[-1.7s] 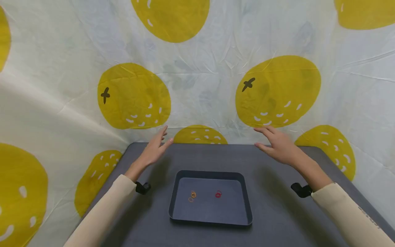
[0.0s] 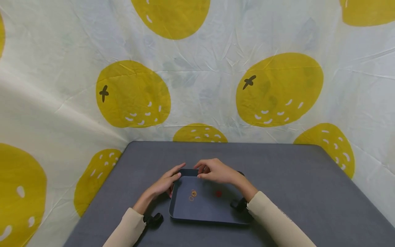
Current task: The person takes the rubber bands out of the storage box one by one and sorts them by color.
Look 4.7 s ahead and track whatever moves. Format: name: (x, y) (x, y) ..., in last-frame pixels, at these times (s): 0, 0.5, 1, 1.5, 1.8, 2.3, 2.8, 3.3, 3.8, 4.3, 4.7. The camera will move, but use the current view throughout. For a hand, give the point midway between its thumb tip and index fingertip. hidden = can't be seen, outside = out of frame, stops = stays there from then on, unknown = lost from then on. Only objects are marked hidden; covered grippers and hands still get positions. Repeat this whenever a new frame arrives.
yellow rubber band: hidden (194, 194) (194, 193) (194, 190) (193, 188) (193, 189) (199, 180) (218, 172) (240, 170) (255, 170) (261, 172)
right hand: (199, 174) (197, 185) (197, 191) (198, 190) (198, 188) (199, 188) (204, 181) (224, 174) (247, 172) (261, 172) (268, 175)

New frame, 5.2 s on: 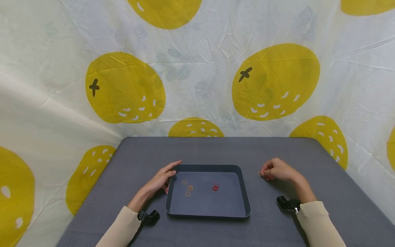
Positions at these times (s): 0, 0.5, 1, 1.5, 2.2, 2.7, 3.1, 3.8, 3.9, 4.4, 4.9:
right hand: (268, 176) (268, 177) (267, 176) (267, 177) (267, 173) (261, 166) (253, 165) (217, 163) (213, 163) (193, 169) (188, 179)

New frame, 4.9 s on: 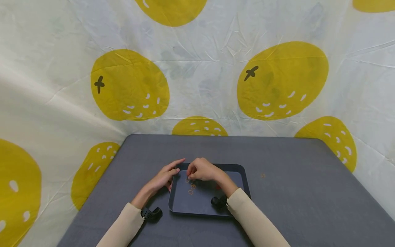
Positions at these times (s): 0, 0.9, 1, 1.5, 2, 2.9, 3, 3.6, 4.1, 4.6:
yellow rubber band: (188, 180) (188, 182) (188, 182) (188, 181) (188, 180) (200, 169) (202, 168) (218, 164) (231, 164) (240, 163)
right hand: (191, 178) (190, 182) (190, 182) (191, 182) (191, 180) (204, 171) (207, 170) (223, 166) (236, 166) (246, 164)

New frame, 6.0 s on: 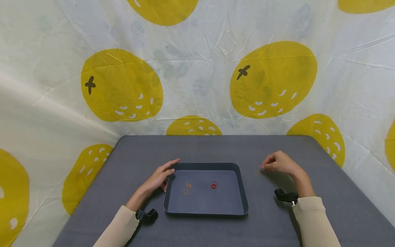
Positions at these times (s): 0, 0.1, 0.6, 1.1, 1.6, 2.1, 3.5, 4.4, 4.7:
right hand: (267, 169) (269, 171) (270, 174) (270, 173) (271, 173) (272, 170) (252, 159) (227, 164) (216, 164)

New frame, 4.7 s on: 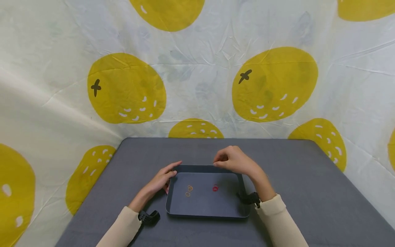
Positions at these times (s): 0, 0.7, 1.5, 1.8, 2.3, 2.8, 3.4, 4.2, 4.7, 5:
yellow rubber band: (190, 188) (190, 188) (190, 188) (190, 187) (190, 186) (191, 186) (192, 185) (202, 174) (220, 167) (233, 164)
right hand: (217, 166) (199, 173) (194, 182) (193, 185) (193, 187) (194, 187) (195, 185) (205, 174) (224, 168) (237, 166)

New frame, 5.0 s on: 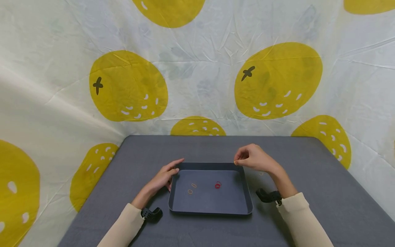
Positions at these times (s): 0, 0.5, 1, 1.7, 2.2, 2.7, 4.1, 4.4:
yellow rubber band: (235, 163) (255, 162) (272, 167) (278, 173) stops
right hand: (239, 164) (260, 164) (277, 168) (284, 174) (283, 175) (282, 174) (278, 166) (273, 163)

